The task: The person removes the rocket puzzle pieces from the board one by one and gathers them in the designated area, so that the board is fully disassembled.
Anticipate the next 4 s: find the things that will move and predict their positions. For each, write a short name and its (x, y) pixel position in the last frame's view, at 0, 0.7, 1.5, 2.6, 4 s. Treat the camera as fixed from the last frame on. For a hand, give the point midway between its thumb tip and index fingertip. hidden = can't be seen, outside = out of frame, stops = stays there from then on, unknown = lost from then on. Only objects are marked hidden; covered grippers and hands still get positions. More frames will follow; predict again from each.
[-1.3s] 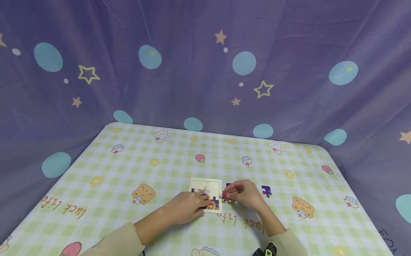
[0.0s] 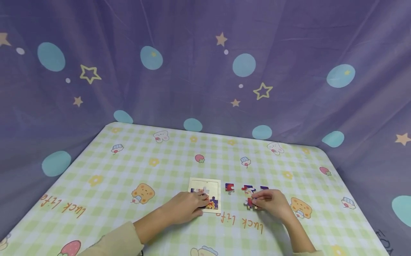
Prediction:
red and purple edge puzzle piece: (250, 203) (267, 204) stops
left hand: (202, 207) (201, 208) (201, 207) (198, 208) (193, 211)
right hand: (247, 200) (264, 200) (265, 201) (252, 196) (202, 190)

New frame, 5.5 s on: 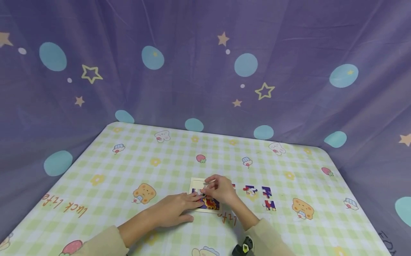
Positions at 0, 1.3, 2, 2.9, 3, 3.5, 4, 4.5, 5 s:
white and yellow center puzzle piece: (207, 192) (218, 194) (242, 199) (252, 202) stops
right hand: (199, 187) (216, 190) (241, 196) (250, 201) (250, 201) (250, 200) (249, 197) (230, 191) (210, 191)

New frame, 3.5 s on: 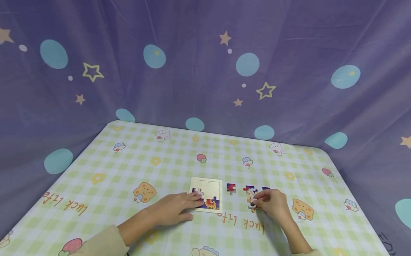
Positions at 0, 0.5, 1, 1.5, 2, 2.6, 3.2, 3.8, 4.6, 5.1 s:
white and purple edge puzzle piece: (197, 191) (197, 191) (197, 191) (197, 191) (197, 191) (197, 192) (197, 192) (201, 192) (224, 197) (232, 201)
right hand: (250, 201) (249, 198) (231, 191) (210, 191) (199, 192) (196, 192) (192, 190) (198, 191) (222, 194) (230, 199)

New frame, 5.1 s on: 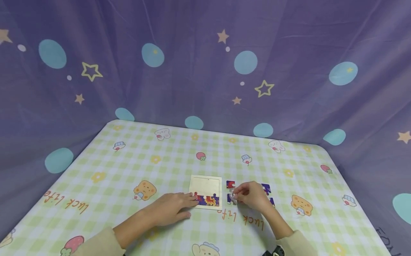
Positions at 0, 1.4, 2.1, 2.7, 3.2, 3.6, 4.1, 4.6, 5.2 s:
right hand: (229, 196) (215, 195) (209, 197) stops

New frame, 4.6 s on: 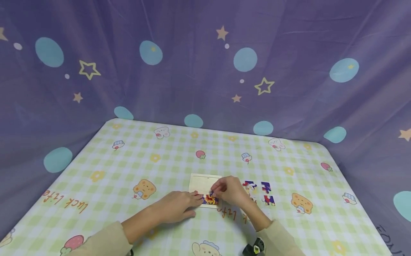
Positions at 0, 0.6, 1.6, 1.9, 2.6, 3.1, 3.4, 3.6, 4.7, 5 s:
purple and yellow corner puzzle piece: (213, 198) (211, 199) (230, 204) (242, 207) (273, 217) stops
right hand: (208, 193) (208, 194) (226, 198) (238, 201) (267, 212) (268, 210) (268, 210) (268, 211) (237, 194) (219, 194)

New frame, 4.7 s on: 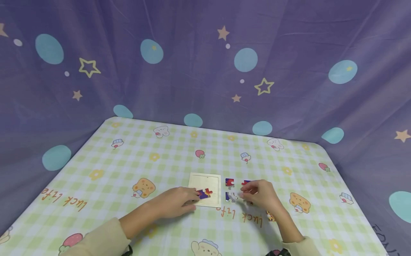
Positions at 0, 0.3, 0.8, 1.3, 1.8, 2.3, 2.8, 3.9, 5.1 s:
purple and orange edge puzzle piece: (205, 193) (205, 197) (204, 198) (204, 197) (203, 198) (203, 198) (203, 198) (233, 207) (253, 213)
right hand: (236, 193) (218, 193) (204, 196) (203, 197) (202, 196) (201, 195) (200, 196) (230, 205) (251, 211)

